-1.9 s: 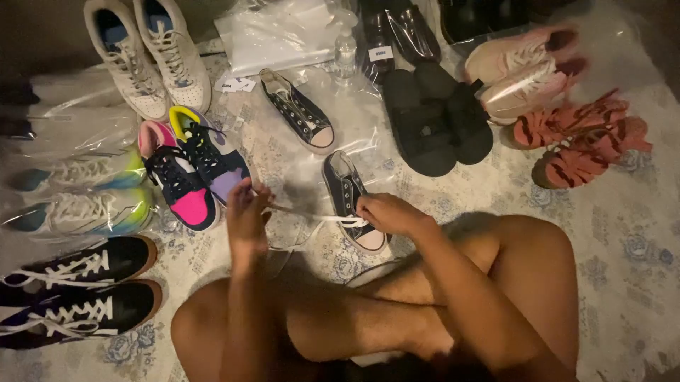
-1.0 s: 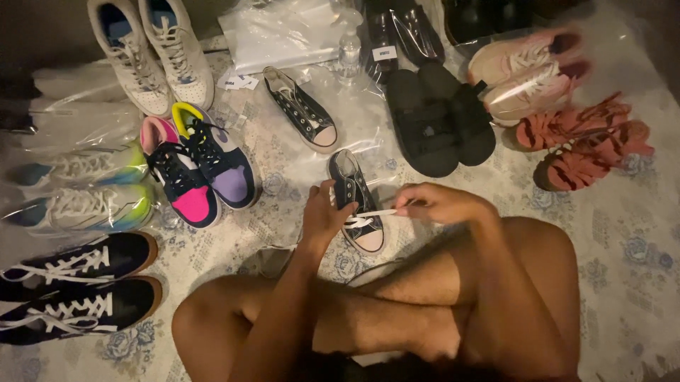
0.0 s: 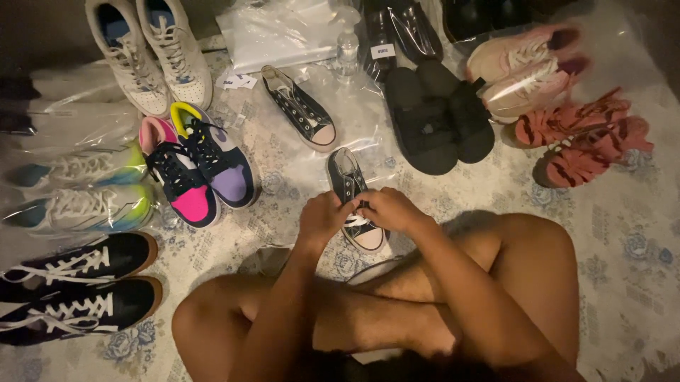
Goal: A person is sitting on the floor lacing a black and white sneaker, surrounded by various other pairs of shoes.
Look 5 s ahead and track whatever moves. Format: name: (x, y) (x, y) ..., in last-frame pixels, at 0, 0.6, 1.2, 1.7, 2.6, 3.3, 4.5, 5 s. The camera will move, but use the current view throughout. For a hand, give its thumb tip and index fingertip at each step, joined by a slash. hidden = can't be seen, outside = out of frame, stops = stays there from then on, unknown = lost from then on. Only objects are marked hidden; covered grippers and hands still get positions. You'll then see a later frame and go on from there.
white shoelace: (357, 221) (356, 220) (353, 223) (351, 223) (338, 221) (355, 222) (365, 213) (362, 213)
left hand: (354, 193)/(340, 215) (344, 207)/(340, 212) (341, 212)/(340, 216) (333, 221)/(334, 221) (311, 217)/(306, 231) (347, 199)/(336, 210) (353, 206)/(349, 211) (348, 224)/(364, 197)
right hand: (362, 213)/(360, 207) (373, 218)/(372, 214) (359, 217)/(354, 217) (361, 217)/(364, 216) (360, 216)/(363, 220) (363, 218)/(364, 216) (377, 205)/(376, 204) (379, 201)/(376, 202)

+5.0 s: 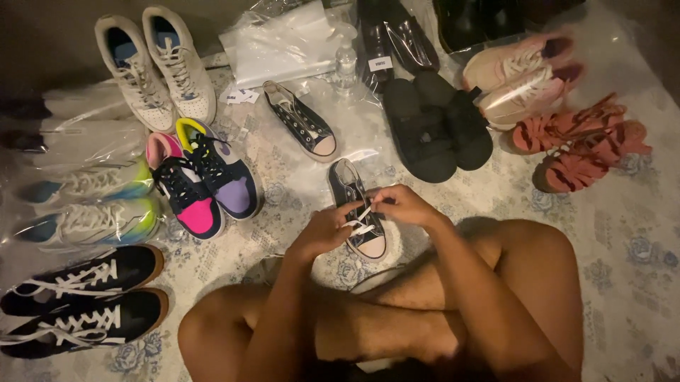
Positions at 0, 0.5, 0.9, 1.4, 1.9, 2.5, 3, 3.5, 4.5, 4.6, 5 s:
white shoelace: (361, 221) (365, 212) (372, 211) (385, 209) (399, 201) (360, 225) stops
left hand: (347, 232)/(362, 205) (343, 239)/(347, 219) (342, 233)/(346, 216) (341, 230)/(345, 220) (353, 232)/(349, 220) (351, 235)/(354, 215) (361, 239)/(352, 223) (348, 244)/(352, 224) (355, 231)/(355, 222) (353, 230)/(354, 223) (360, 239)/(355, 226)
right hand: (377, 210)/(375, 210) (422, 160)/(417, 161) (462, 138)/(455, 144) (578, 123)/(574, 123) (599, 135)/(597, 114) (369, 223)/(367, 220) (371, 218)/(375, 222) (372, 219)/(378, 223) (379, 220)/(387, 222) (379, 221)/(389, 225) (381, 214)/(390, 209)

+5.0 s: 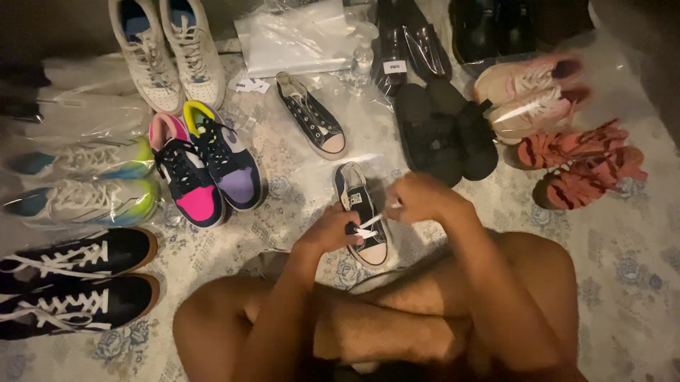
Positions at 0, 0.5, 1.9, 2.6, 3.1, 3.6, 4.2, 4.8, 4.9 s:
black and white canvas sneaker: (362, 212) (361, 213) (366, 211) (365, 209) (364, 214) (370, 222) (369, 223) (363, 193) (360, 187)
white shoelace: (369, 224) (341, 208) (369, 231) (381, 221) (395, 219) (398, 219) (367, 238) (365, 220) (366, 213)
left hand: (363, 239)/(359, 225) (371, 236)/(358, 226) (361, 229)/(364, 211) (369, 233)/(379, 236) (354, 254)/(360, 240) (350, 249)/(352, 243) (374, 222)/(360, 217) (358, 199)/(352, 201) (355, 204)/(353, 204)
right hand: (390, 215)/(398, 210) (275, 146)/(270, 123) (379, 241)/(379, 224) (385, 212)/(382, 207) (508, 141)/(508, 145) (589, 126)/(575, 123) (383, 203)/(400, 210) (383, 194)/(394, 200) (379, 197)/(389, 199)

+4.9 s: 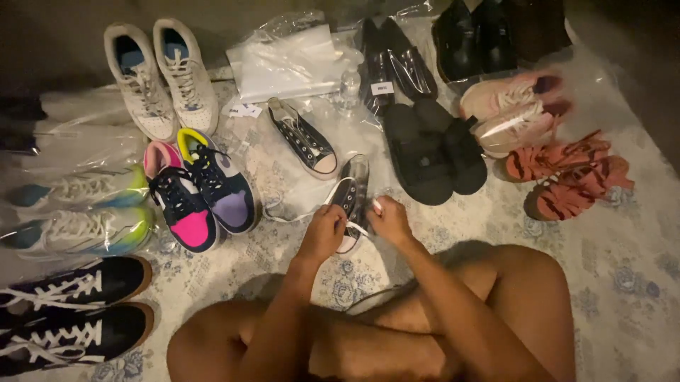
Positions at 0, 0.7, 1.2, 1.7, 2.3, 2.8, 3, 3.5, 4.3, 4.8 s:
white shoelace: (358, 229) (349, 225) (352, 220) (356, 222) (356, 221) (373, 226) (393, 219) (406, 206) (392, 222) (365, 214)
left hand: (346, 221)/(345, 220) (348, 232)/(331, 214) (341, 232)/(340, 213) (341, 230)/(333, 215) (344, 228)/(336, 217) (355, 228)/(352, 209) (362, 232)/(355, 218) (363, 228)/(356, 225) (361, 243)/(362, 238) (326, 229)/(336, 226)
right hand: (370, 213)/(381, 214) (354, 226)/(371, 227) (352, 233)/(362, 216) (354, 234)/(367, 219) (364, 221)/(372, 225) (438, 173)/(427, 172) (531, 156)/(499, 161) (578, 148)/(561, 143) (507, 154)/(495, 156) (395, 202)/(425, 184)

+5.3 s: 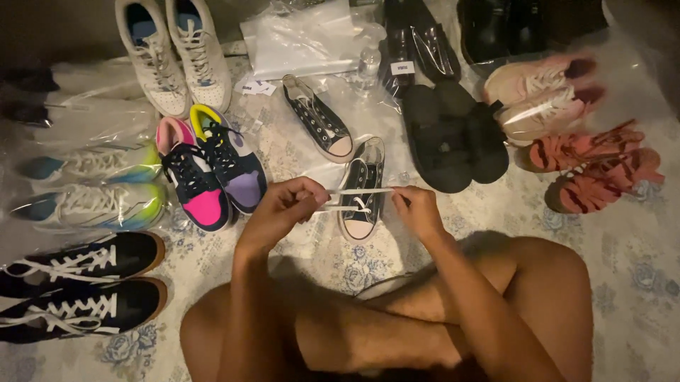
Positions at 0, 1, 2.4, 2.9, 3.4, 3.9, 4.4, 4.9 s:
white shoelace: (354, 195) (370, 201) (374, 216) (374, 215) (364, 209) (364, 202) stops
left hand: (320, 202)/(325, 200) (335, 216)/(344, 223) (366, 208)/(374, 203) (366, 208)/(373, 210) (339, 192)/(342, 198) (320, 179)/(318, 185) (293, 178)/(298, 180) (273, 184)/(277, 191)
right hand: (396, 195)/(390, 191) (409, 191)/(406, 184) (382, 205)/(380, 197) (376, 208)/(375, 189) (376, 208)/(373, 201) (378, 229)/(389, 222) (410, 230)/(426, 228) (418, 207)/(421, 205)

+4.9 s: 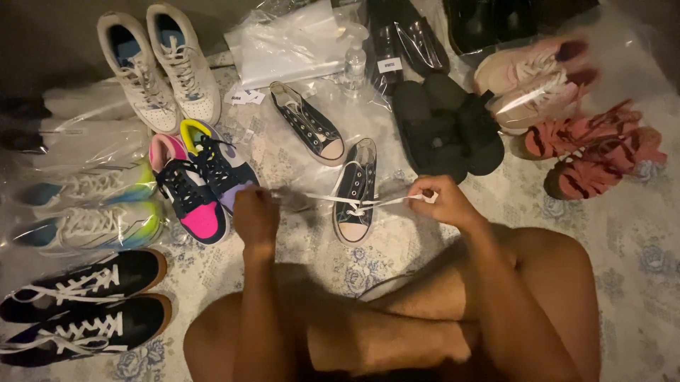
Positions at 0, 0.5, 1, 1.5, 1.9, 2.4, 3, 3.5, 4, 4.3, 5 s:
left hand: (263, 193)/(268, 199) (354, 204)/(351, 202) (338, 193)/(336, 197) (295, 184)/(303, 188) (315, 198)/(307, 188) (353, 211)/(357, 198) (358, 209)/(357, 206) (346, 197)/(350, 197) (279, 177)/(281, 175) (292, 165)/(297, 166) (293, 173)/(300, 169)
right hand: (408, 205)/(411, 204) (398, 215)/(401, 212) (397, 216)/(398, 212) (379, 207)/(375, 207) (370, 196)/(367, 193) (370, 207)/(365, 201) (370, 214)/(372, 211) (368, 209)/(367, 210) (370, 207)/(372, 207) (360, 207)/(358, 201) (361, 213)/(364, 205)

